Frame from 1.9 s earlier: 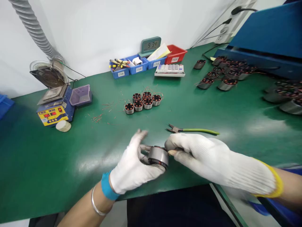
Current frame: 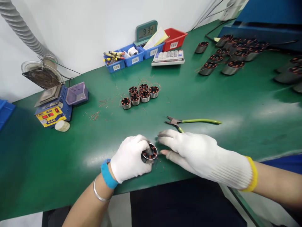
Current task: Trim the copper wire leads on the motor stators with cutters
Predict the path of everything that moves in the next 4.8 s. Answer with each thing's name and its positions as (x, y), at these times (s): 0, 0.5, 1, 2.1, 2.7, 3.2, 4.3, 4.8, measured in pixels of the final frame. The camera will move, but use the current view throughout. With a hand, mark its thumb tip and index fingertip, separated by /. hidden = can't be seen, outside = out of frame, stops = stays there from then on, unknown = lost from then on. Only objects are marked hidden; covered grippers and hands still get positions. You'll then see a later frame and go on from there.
copper-wound motor stator: (150, 153) (153, 155) (164, 153) (156, 158) (153, 150) (157, 162) (150, 155) (145, 152)
left hand: (147, 157)/(147, 156) (150, 157)/(154, 135) (146, 156)/(151, 132) (164, 167)/(155, 156) (159, 163)/(156, 145) (160, 158)/(160, 159) (157, 165)/(151, 146) (153, 158)/(141, 148)
right hand: (163, 147)/(162, 143) (159, 143)/(159, 143) (177, 154)/(176, 157) (171, 156)/(165, 159) (170, 153)/(168, 158) (172, 157)/(176, 165) (168, 147)/(160, 139) (175, 145)/(170, 145)

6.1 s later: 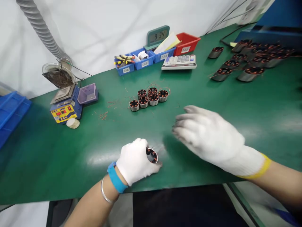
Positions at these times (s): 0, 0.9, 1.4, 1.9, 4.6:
copper-wound motor stator: (151, 156) (147, 154) (147, 146) (149, 147) (147, 146)
green-handled wire cutters: hidden (189, 129) (189, 131) (181, 155) (169, 160)
left hand: (158, 161)/(147, 154) (157, 157)/(147, 139) (151, 143)/(150, 139) (152, 144)/(154, 148) (145, 142)/(146, 145)

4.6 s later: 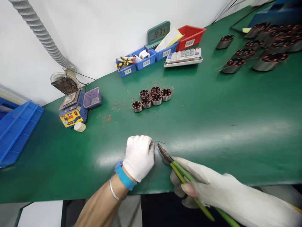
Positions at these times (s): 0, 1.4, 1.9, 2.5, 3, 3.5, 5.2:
copper-wound motor stator: (151, 148) (146, 153) (147, 156) (143, 151) (140, 146) (142, 153) (148, 149)
green-handled wire cutters: (173, 163) (189, 135) (189, 135) (189, 135) (189, 135) (189, 135) (179, 157)
left hand: (149, 144)/(150, 147) (151, 157)/(145, 151) (151, 161)/(147, 155) (141, 159)/(156, 151) (147, 150)/(138, 151) (144, 159)/(143, 145) (152, 148)/(155, 148)
right hand: (176, 187)/(171, 179) (154, 148)/(152, 146) (171, 144)/(167, 142) (205, 147)/(199, 123) (145, 141)/(144, 146) (151, 140)/(150, 141) (200, 172)/(178, 160)

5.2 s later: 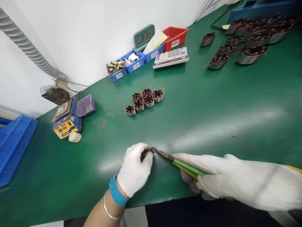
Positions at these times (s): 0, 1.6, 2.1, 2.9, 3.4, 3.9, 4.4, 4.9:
copper-wound motor stator: (144, 156) (149, 163) (148, 163) (138, 159) (227, 61) (232, 65) stops
green-handled wire cutters: (176, 161) hidden (167, 151) (172, 138) stops
copper-wound motor stator: (158, 96) (158, 96) (158, 96) (158, 96) (158, 96) (156, 97) (156, 135) (156, 162)
left hand: (148, 154)/(152, 153) (143, 150)/(145, 139) (144, 150)/(146, 140) (118, 131)/(113, 126) (127, 133)/(121, 126) (128, 134)/(122, 126) (147, 156)/(132, 127) (146, 180)/(136, 135)

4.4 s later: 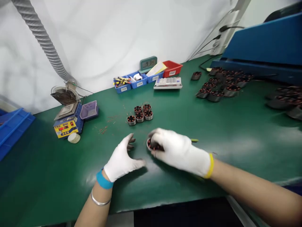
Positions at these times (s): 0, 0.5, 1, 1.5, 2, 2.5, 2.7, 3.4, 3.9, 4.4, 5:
copper-wound motor stator: (153, 144) (150, 168) (149, 164) (147, 163) (147, 164) (145, 164) (145, 165) (147, 165) (146, 164) (148, 165) (148, 162)
left hand: (144, 161)/(132, 134) (140, 185)/(134, 143) (160, 177)/(152, 158) (139, 163)/(135, 137) (152, 172)/(145, 138) (153, 174)/(140, 137) (153, 174)/(141, 138) (156, 171)/(151, 161) (155, 169)/(148, 163) (155, 168)/(151, 162) (153, 166)/(148, 161)
right hand: (153, 146)/(152, 143) (154, 160)/(152, 157) (159, 186)/(152, 193) (149, 154)/(149, 156) (158, 158)/(159, 159) (154, 150)/(155, 151) (150, 152)/(150, 154) (167, 183)/(171, 190) (155, 159)/(158, 164) unknown

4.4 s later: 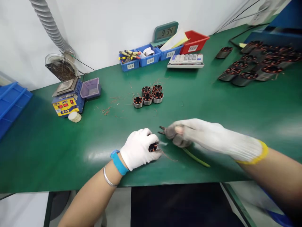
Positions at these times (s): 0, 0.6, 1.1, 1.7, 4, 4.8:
copper-wound motor stator: (153, 148) (153, 145) (154, 144) (153, 154) (163, 157) (157, 150)
left hand: (160, 151)/(155, 145) (158, 149)/(153, 144) (156, 145)/(155, 146) (156, 141)/(153, 146) (158, 151)/(160, 138) (158, 153)/(161, 134)

